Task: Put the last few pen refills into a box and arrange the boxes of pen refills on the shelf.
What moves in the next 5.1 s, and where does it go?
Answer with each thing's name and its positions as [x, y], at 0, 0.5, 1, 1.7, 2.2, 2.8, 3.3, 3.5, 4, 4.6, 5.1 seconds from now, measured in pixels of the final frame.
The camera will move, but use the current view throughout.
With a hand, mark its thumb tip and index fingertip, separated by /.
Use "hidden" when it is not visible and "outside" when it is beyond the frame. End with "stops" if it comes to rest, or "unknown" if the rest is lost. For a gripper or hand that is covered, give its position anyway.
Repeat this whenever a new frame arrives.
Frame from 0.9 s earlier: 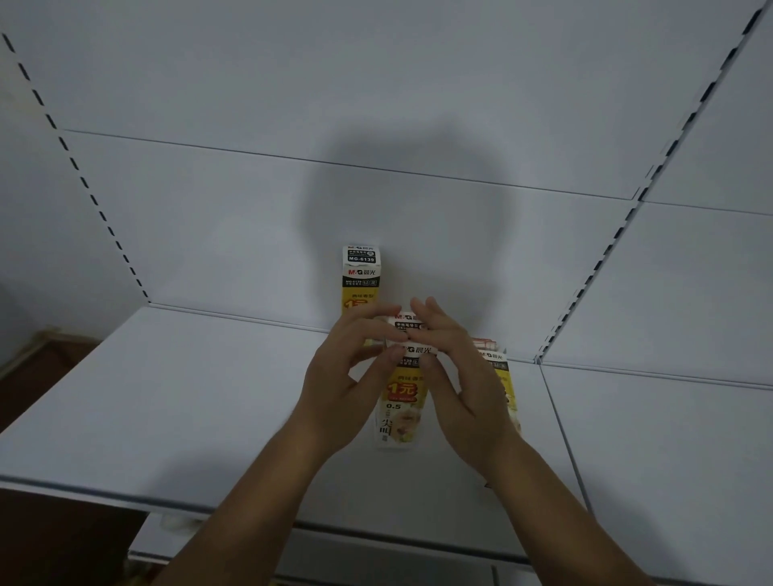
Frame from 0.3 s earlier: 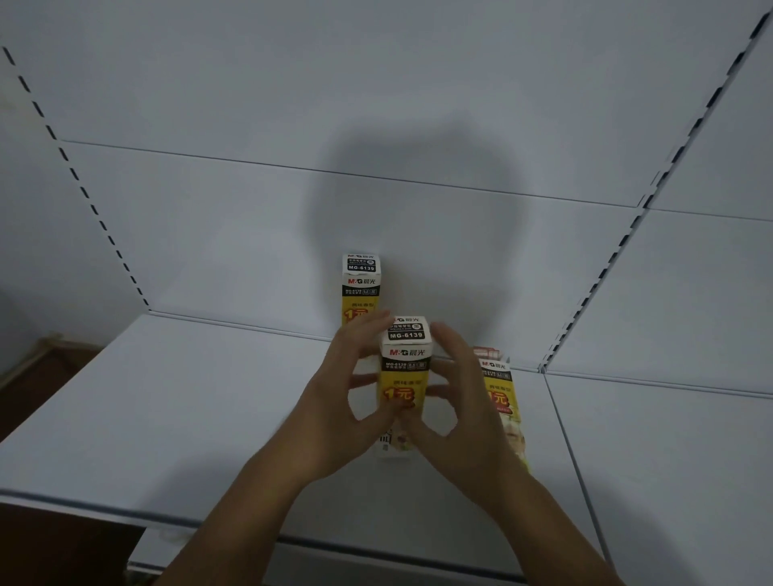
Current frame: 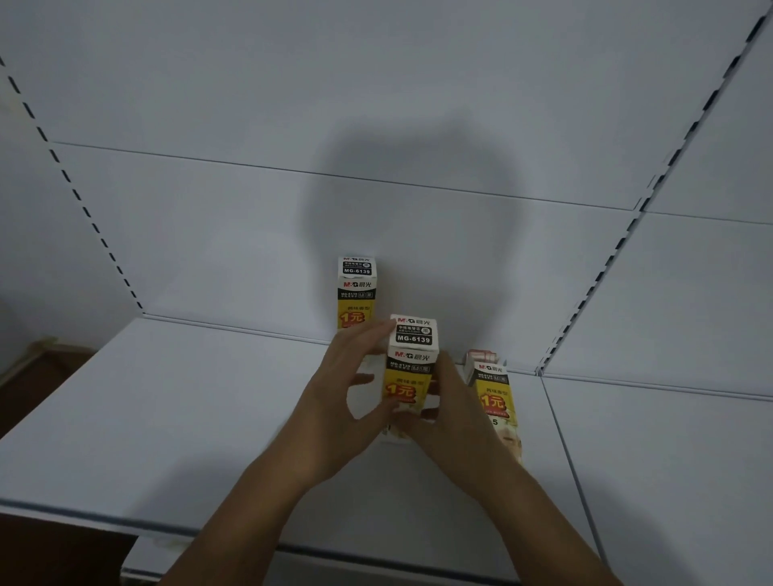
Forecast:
yellow and white pen refill box: [407, 381] [402, 320] stops
yellow and white pen refill box with red sticker: [498, 418] [498, 418] [498, 418] [530, 442] [551, 442] [571, 475] [559, 472] [551, 461] [548, 449] [548, 435] [544, 437]
left hand: [403, 402]/[391, 324] [392, 377]/[382, 325] [418, 394]/[416, 352] [484, 385]/[481, 367] [489, 394]/[477, 332] [481, 411]/[494, 358] [491, 401]/[499, 359] [492, 391]/[501, 358] [485, 379]/[500, 351] [489, 385]/[500, 355] [484, 383]/[501, 367]
right hand: [390, 412]/[405, 358] [396, 352]/[417, 308] [428, 356]/[447, 328] [496, 397]/[500, 375] [503, 391]/[526, 358] [514, 395]/[521, 363] [527, 381]/[509, 361] [520, 379]/[519, 369] [519, 368]/[510, 349] [524, 372]/[508, 360] [506, 392]/[508, 363]

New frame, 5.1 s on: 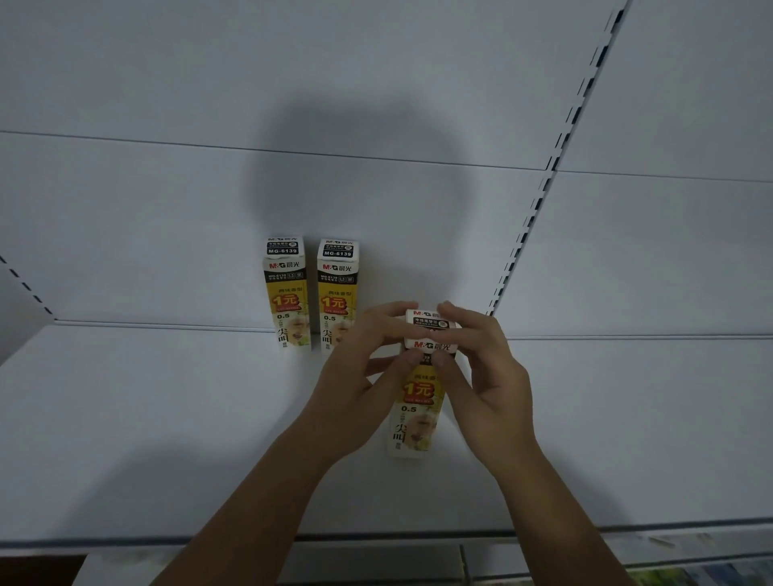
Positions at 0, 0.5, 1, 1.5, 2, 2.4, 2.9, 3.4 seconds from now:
yellow and white pen refill box: [287, 295] [287, 295] [289, 294] [300, 295] stops
yellow and white pen refill box with red sticker: [420, 385] [406, 358] [375, 300] stops
left hand: [413, 349]/[426, 332] [364, 336]/[359, 305] [310, 320]/[277, 281] [327, 324]/[291, 284] [326, 329]/[292, 297] [327, 335]/[294, 296] [320, 275]/[287, 250] [322, 292]/[289, 250]
right hand: [436, 355]/[434, 327] [389, 386]/[413, 325] [367, 326]/[389, 277] [361, 331]/[383, 296] [341, 331]/[391, 298] [355, 337]/[393, 301] [359, 287]/[395, 264] [357, 284]/[399, 267]

